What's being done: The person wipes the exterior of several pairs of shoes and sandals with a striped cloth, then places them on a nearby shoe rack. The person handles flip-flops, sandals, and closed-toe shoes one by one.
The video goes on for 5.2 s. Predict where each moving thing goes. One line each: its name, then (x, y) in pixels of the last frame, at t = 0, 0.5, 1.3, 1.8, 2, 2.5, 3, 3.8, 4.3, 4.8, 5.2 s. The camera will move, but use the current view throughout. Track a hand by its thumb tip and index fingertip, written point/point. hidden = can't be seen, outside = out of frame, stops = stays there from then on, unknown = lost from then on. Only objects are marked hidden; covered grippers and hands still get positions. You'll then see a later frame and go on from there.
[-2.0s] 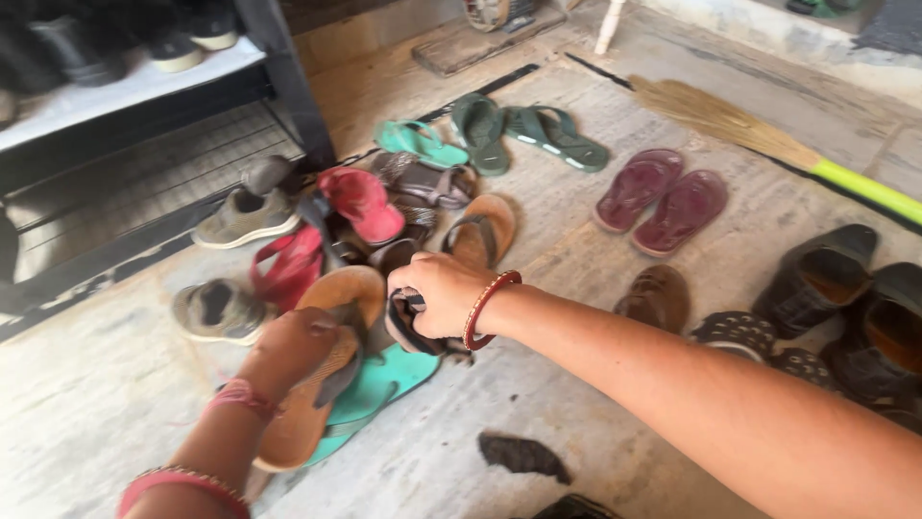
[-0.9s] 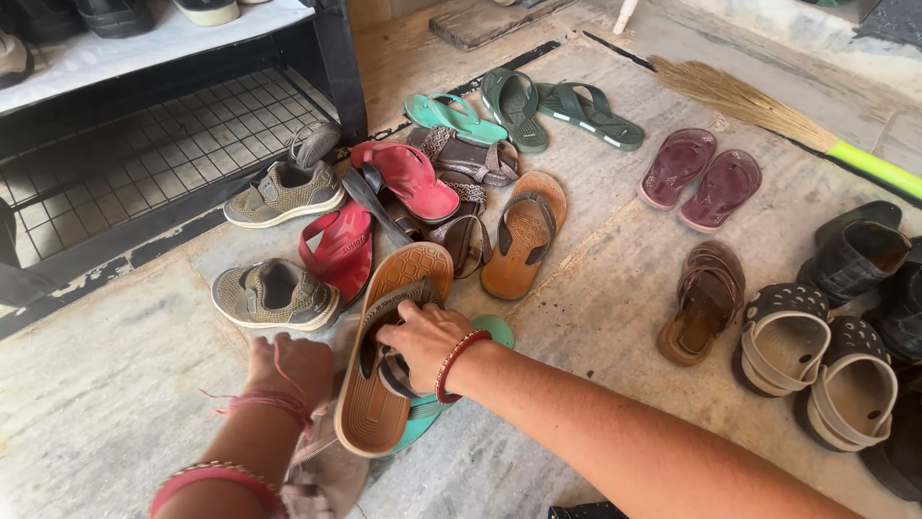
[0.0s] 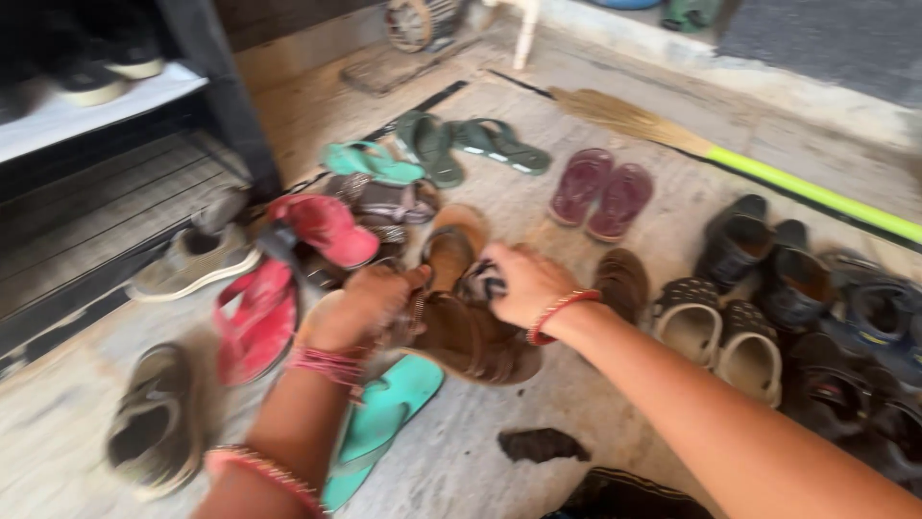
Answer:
striped cloth: (483, 281) (590, 299) (516, 310) (523, 299) (562, 291) (506, 375) (496, 434) (542, 327) (551, 333) (543, 391) (512, 319)
brown leather sandal: (468, 339) (522, 335) (492, 343) (491, 341) (508, 330) (529, 323) (522, 336) (514, 354) (514, 379) (524, 359) (525, 379)
left hand: (427, 266)/(418, 295) (499, 324)/(506, 348) (496, 378)/(466, 318) (506, 382)/(457, 325) (506, 354)/(475, 325) (505, 341)/(510, 320) (485, 343)/(497, 326) (489, 357)/(489, 325) (490, 361)/(480, 352) (507, 370)/(490, 342) (548, 399)/(491, 366)
right hand: (494, 297)/(488, 260) (597, 294)/(594, 257) (531, 319)/(525, 305) (531, 308)/(529, 294) (573, 292)/(575, 272) (499, 388)/(514, 348) (510, 449)/(502, 424) (545, 325)/(557, 317) (556, 343)/(559, 331) (547, 393)/(544, 382) (525, 322)/(521, 316)

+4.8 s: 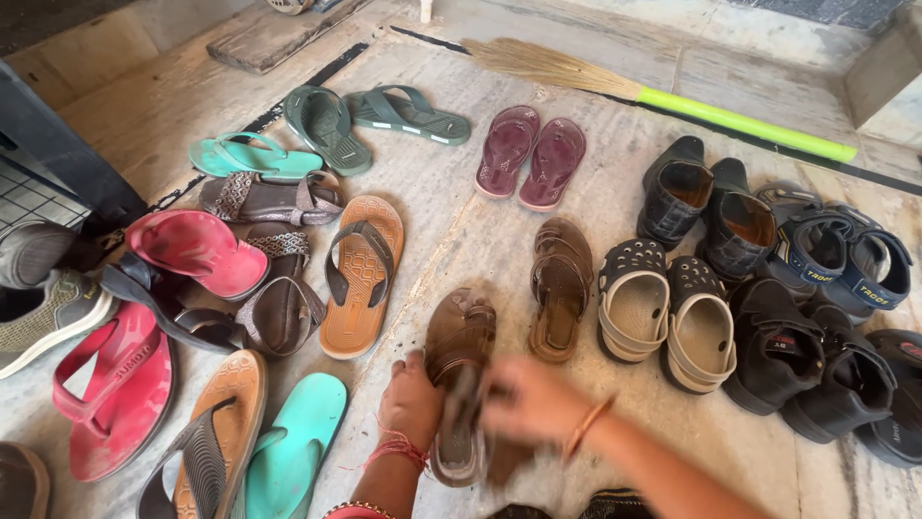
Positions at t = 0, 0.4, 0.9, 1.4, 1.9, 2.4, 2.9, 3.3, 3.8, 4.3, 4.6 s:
striped cloth: (478, 415) (437, 328) (401, 354) (450, 332) (482, 271) (469, 341) (463, 357) (363, 248) (453, 326) (425, 328) (504, 322)
brown leather sandal: (458, 368) (461, 394) (451, 381) (436, 378) (439, 383) (404, 343) (412, 381) (407, 372) (398, 380) (409, 383) (392, 301)
left hand: (439, 388)/(417, 356) (488, 418)/(420, 387) (425, 381)/(396, 346) (419, 361)/(406, 279) (415, 361)/(404, 282) (367, 338)/(325, 245) (415, 363)/(410, 343) (395, 353)/(378, 330) (397, 361)/(373, 337) (416, 340)/(390, 317) (345, 314)/(338, 325)
right hand: (482, 421)/(479, 403) (452, 329)/(447, 321) (418, 346)/(401, 323) (485, 329)/(449, 311) (461, 349)/(430, 327) (467, 349)/(461, 319) (439, 318)/(423, 320) (381, 243)/(341, 210) (472, 330)/(441, 317) (457, 349)/(437, 304) (493, 308)/(489, 285)

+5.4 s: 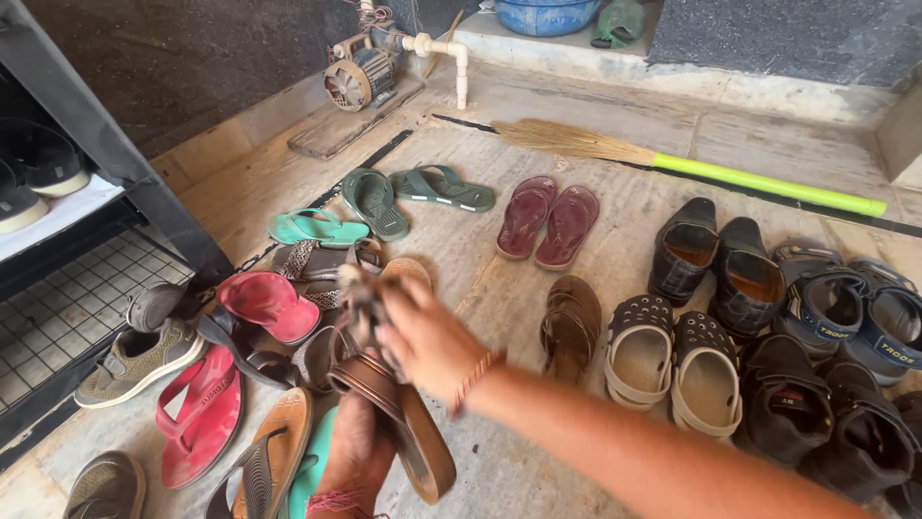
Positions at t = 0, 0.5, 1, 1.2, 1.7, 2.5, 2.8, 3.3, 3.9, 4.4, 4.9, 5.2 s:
striped cloth: (363, 310) (426, 306) (442, 332) (425, 413) (512, 410) (580, 480) stops
brown leather sandal: (389, 396) (372, 355) (404, 373) (396, 325) (435, 308) (498, 339) (500, 334) (525, 328) (520, 311) stops
left hand: (366, 361)/(383, 348) (360, 351)/(349, 335) (395, 370)/(392, 348) (384, 352)/(390, 333) (413, 369)/(402, 300) (480, 335)/(463, 311) (483, 326)/(472, 313) (518, 363)/(492, 314) (606, 341)/(601, 324) (724, 323)/(723, 295) (713, 318)/(718, 270) (701, 299)/(703, 288)
right hand: (382, 334)/(377, 290) (448, 315)/(430, 294) (448, 331)/(442, 324) (442, 406)/(429, 372) (498, 379)/(492, 324) (505, 380)/(513, 401) (505, 371)/(513, 391) (530, 372)/(530, 372) (612, 359)/(613, 346) (727, 327)/(731, 307) (744, 336)/(749, 313) (740, 330)/(741, 314)

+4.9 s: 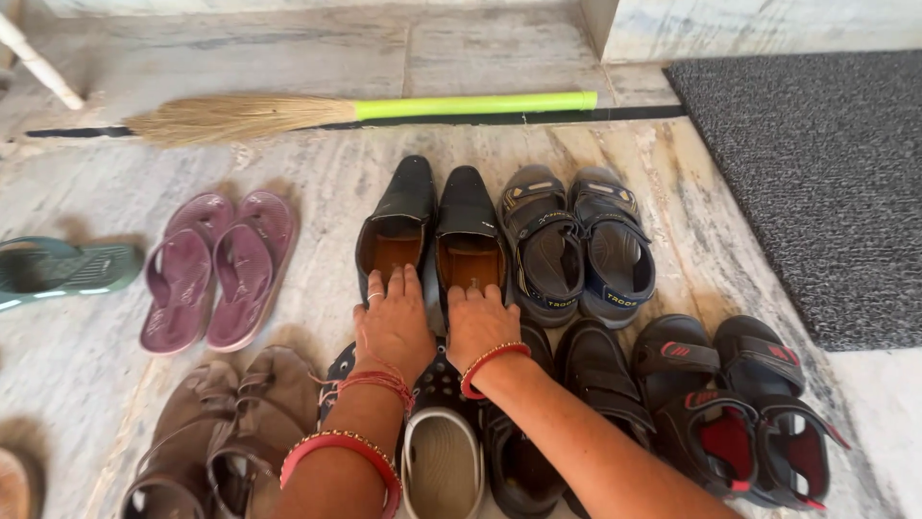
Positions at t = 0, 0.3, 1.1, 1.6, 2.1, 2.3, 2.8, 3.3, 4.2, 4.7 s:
black leather loafer: (395, 238) (395, 235) (226, 232) outside hidden hidden hidden hidden hidden hidden
black leather loafer: (470, 245) (470, 245) (333, 216) outside hidden hidden hidden hidden hidden hidden
left hand: (419, 333)/(404, 266) (406, 307)/(404, 290) (259, 331)/(252, 308) outside unknown
right hand: (458, 340)/(459, 303) (453, 333)/(451, 307) (309, 324)/(320, 319) outside unknown

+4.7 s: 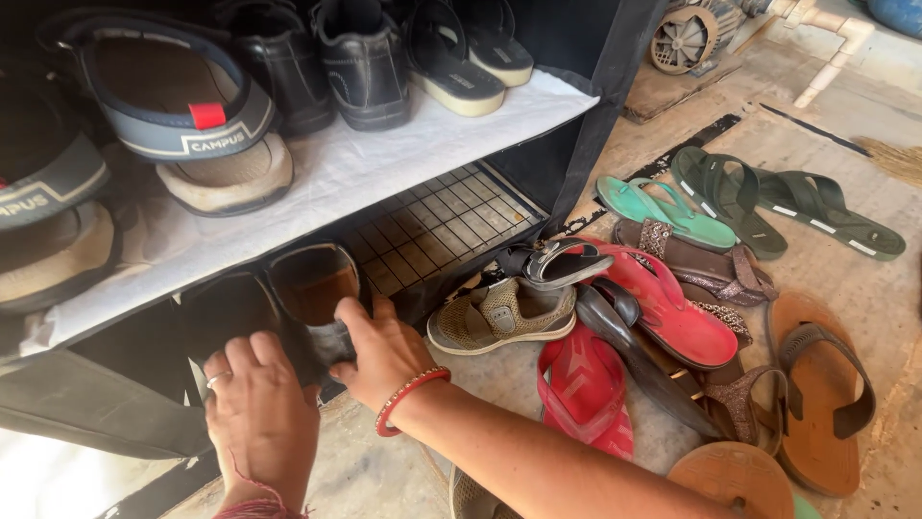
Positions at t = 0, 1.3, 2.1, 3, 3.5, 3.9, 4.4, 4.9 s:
black leather loafer: (230, 314) (196, 307) (281, 356) stops
black leather loafer: (317, 293) (276, 303) (348, 320) stops
left hand: (315, 388)/(269, 352) (237, 342)/(203, 284) (538, 337)/(518, 301) outside outside outside outside outside
right hand: (336, 373)/(345, 318) (290, 338)/(266, 268) (578, 383)/(543, 285) outside outside outside outside outside

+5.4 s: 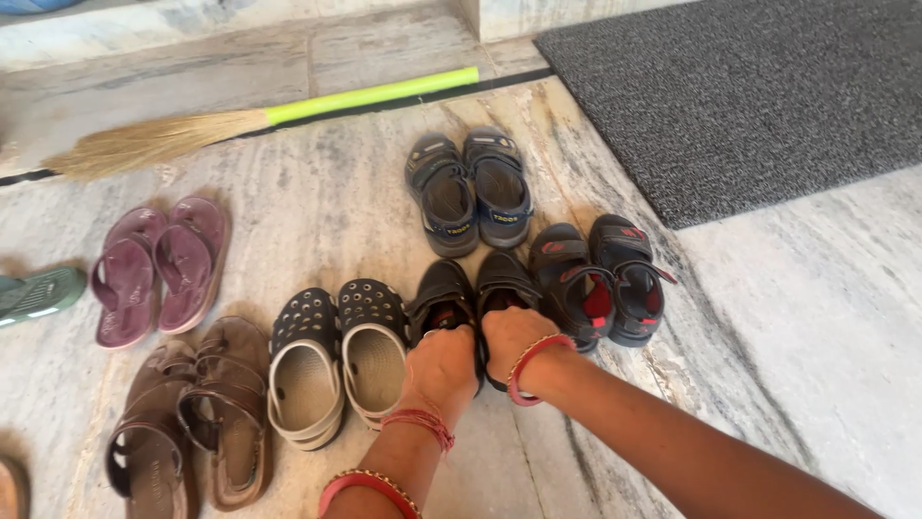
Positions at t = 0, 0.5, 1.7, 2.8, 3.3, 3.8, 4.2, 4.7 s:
black velcro shoe: (444, 310) (382, 352) outside hidden hidden outside outside outside
black velcro shoe: (507, 296) (457, 359) outside hidden hidden outside outside outside
left hand: (456, 360)/(464, 349) (364, 360)/(375, 338) unknown
right hand: (507, 358)/(503, 347) (417, 337)/(419, 324) outside unknown

